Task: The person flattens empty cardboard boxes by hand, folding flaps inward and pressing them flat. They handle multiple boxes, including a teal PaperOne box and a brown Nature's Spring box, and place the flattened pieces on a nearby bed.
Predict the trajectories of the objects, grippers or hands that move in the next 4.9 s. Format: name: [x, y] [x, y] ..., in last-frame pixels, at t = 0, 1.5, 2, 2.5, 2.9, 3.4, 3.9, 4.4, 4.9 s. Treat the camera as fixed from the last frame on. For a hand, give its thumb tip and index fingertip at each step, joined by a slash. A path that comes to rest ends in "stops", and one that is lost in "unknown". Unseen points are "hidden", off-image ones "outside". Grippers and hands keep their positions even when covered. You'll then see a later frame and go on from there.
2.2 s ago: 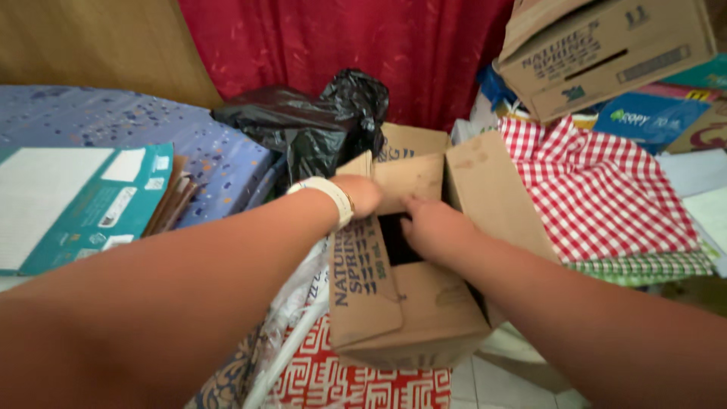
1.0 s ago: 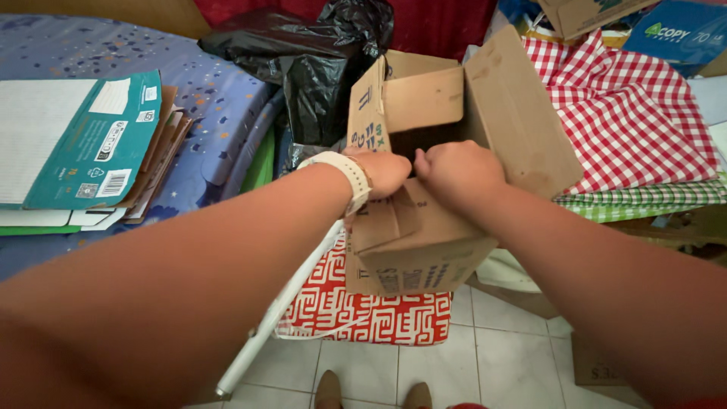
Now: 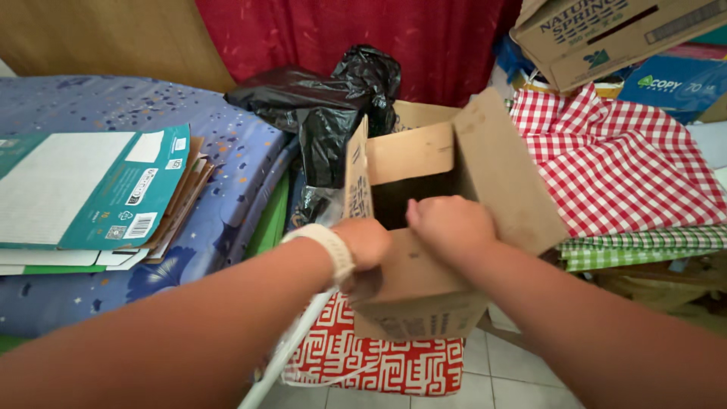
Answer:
brown Nature's Spring cardboard box: [441, 222] [445, 222] [457, 226] [460, 220] [459, 211] [451, 210] [451, 206] [445, 208] [492, 237]
left hand: [372, 253]/[370, 253] [356, 223]/[365, 224] [361, 248]/[370, 241] [352, 254]/[359, 250] [351, 254]/[358, 248] [356, 196]/[363, 192] [390, 130]/[404, 130] [402, 132]/[416, 137] [470, 186]/[481, 179]
right hand: [411, 206]/[430, 227] [496, 256]/[514, 258] [457, 199]/[431, 124] [446, 127]/[464, 97] [461, 88]/[502, 65] [444, 157]/[445, 127] [488, 189]/[502, 137] [533, 181]/[552, 172] [586, 204]/[564, 196]

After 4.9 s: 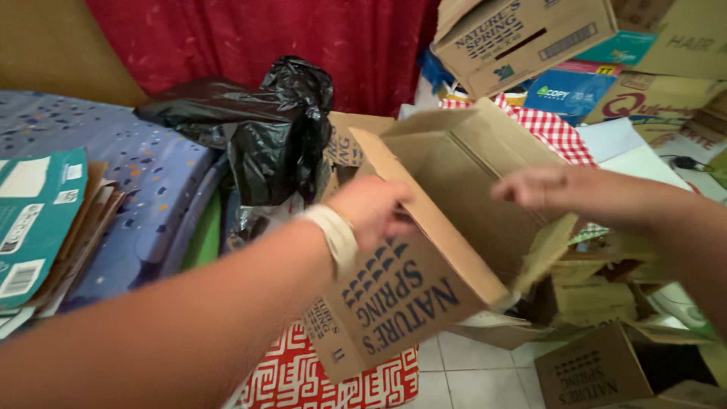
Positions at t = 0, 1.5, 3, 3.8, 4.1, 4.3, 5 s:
brown Nature's Spring cardboard box: [437, 239] [381, 243] [359, 249] [350, 255] [346, 252] [348, 245] [379, 225]
left hand: [412, 193]/[421, 184] [426, 194]/[435, 126] [389, 215]/[397, 196] [360, 196]/[367, 180] [371, 208]/[378, 174] [370, 193]/[377, 159] [388, 158]/[361, 143]
right hand: [514, 199]/[495, 194] [454, 167]/[442, 163] [396, 207]/[396, 207] [413, 210]/[407, 209] [391, 241]/[385, 242] [384, 233]/[382, 233] [403, 162]/[400, 154]

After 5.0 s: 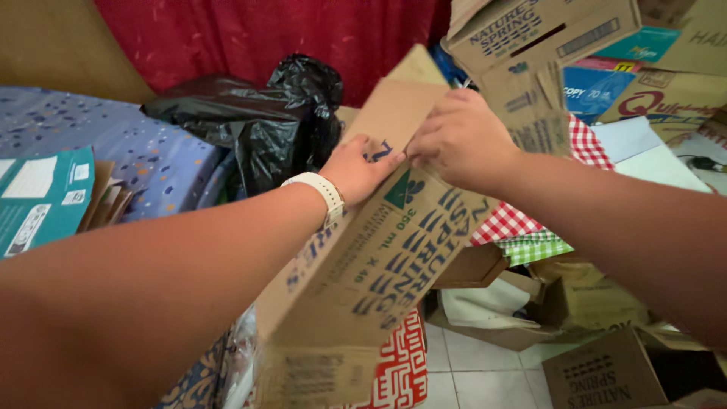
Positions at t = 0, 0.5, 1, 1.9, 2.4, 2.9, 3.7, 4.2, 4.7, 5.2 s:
brown Nature's Spring cardboard box: [392, 227] [512, 129] [599, 131] [576, 131] [578, 136] [566, 144] [549, 151] [559, 151] [576, 165] [568, 113]
left hand: [401, 159]/[374, 143] [551, 68]/[530, 36] [637, 104]/[630, 67] [611, 125]/[595, 73] [611, 125]/[595, 74] [575, 144]/[589, 86] [536, 140]/[537, 95] [535, 142]/[563, 81] [534, 98]/[556, 40] outside
right hand: [418, 163]/[415, 155] [629, 61]/[619, 62] [690, 108]/[690, 107] [627, 146]/[635, 143] [628, 167]/[641, 173] [637, 166]/[649, 161] [558, 186]/[562, 186] [616, 217]/[622, 217] [658, 246]/[648, 235] [691, 207]/[682, 205]

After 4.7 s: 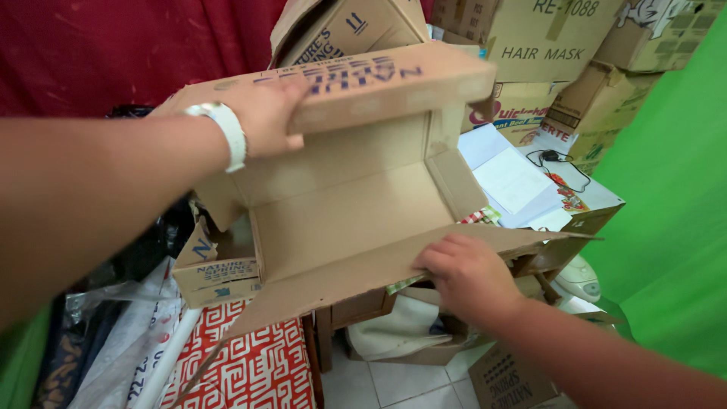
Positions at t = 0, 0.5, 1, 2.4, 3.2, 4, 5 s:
brown Nature's Spring cardboard box: [346, 204] [321, 154] [292, 176] [261, 280] [245, 279] [248, 267] [296, 266]
left hand: [300, 140]/[304, 80] [243, 22]/[227, 17] [128, 23]/[129, 42] [10, 322]/[48, 319] [22, 283]/[56, 284] [16, 253]/[48, 256] outside/[30, 259]
right hand: [434, 275]/[420, 266] [463, 226]/[453, 226] [481, 169]/[473, 158] [364, 208]/[345, 177] [384, 207]/[395, 188] [395, 205]/[397, 173] [504, 203]/[506, 197]

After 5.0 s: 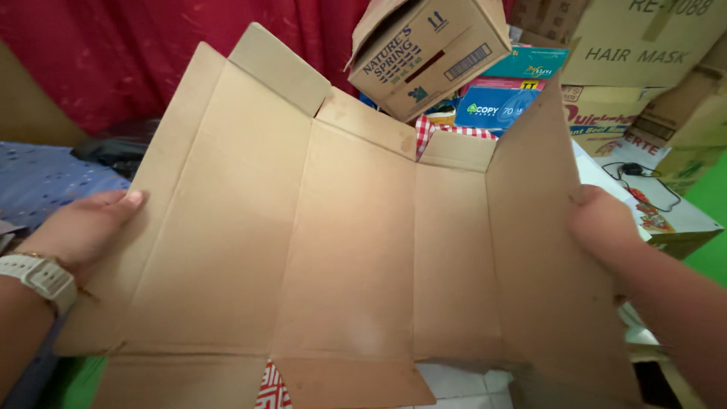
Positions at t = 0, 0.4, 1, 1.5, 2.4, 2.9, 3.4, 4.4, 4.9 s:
brown Nature's Spring cardboard box: [358, 239] [356, 237] [426, 241] [441, 247] [438, 246] [432, 248] [438, 251] [442, 243] [489, 235]
left hand: [139, 194]/[155, 203] [136, 201]/[156, 212] [293, 236]/[285, 223] [350, 133]/[334, 114] [340, 148]/[317, 134] [306, 311]/[303, 328] [341, 308]/[316, 313] [331, 299]/[315, 302] [330, 291]/[309, 295]
right hand: [571, 205]/[574, 200] [552, 205]/[554, 202] [568, 206]/[567, 199] [583, 212]/[581, 202] [573, 205]/[573, 194] [559, 190]/[557, 178] [557, 189]/[554, 178] [560, 187]/[550, 178] [674, 165]/[645, 163]

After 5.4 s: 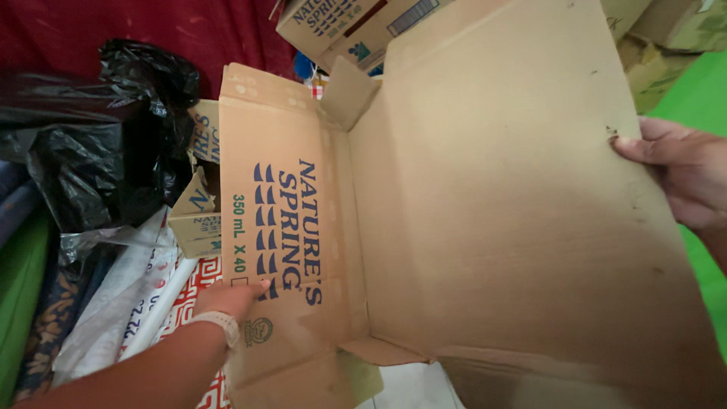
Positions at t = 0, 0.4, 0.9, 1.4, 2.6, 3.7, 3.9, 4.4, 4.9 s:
brown Nature's Spring cardboard box: [437, 216] [410, 222] [384, 239] [391, 227] [368, 235] [294, 227] [287, 227] [298, 250] [259, 283]
left hand: [266, 285]/[249, 287] [256, 287]/[238, 287] [250, 291]/[235, 280] [275, 363]/[292, 299] [278, 276]/[284, 285] [251, 270]/[239, 286] [247, 263]/[223, 276] [233, 272]/[219, 273] [163, 337]/[145, 342]
right hand: [625, 144]/[594, 133] [544, 150]/[530, 139] [474, 156]/[467, 153] [507, 145]/[502, 144] [465, 165]/[458, 159] [360, 217]/[366, 209] [353, 212]/[361, 207] [374, 208]/[376, 208] [332, 207]/[339, 195]

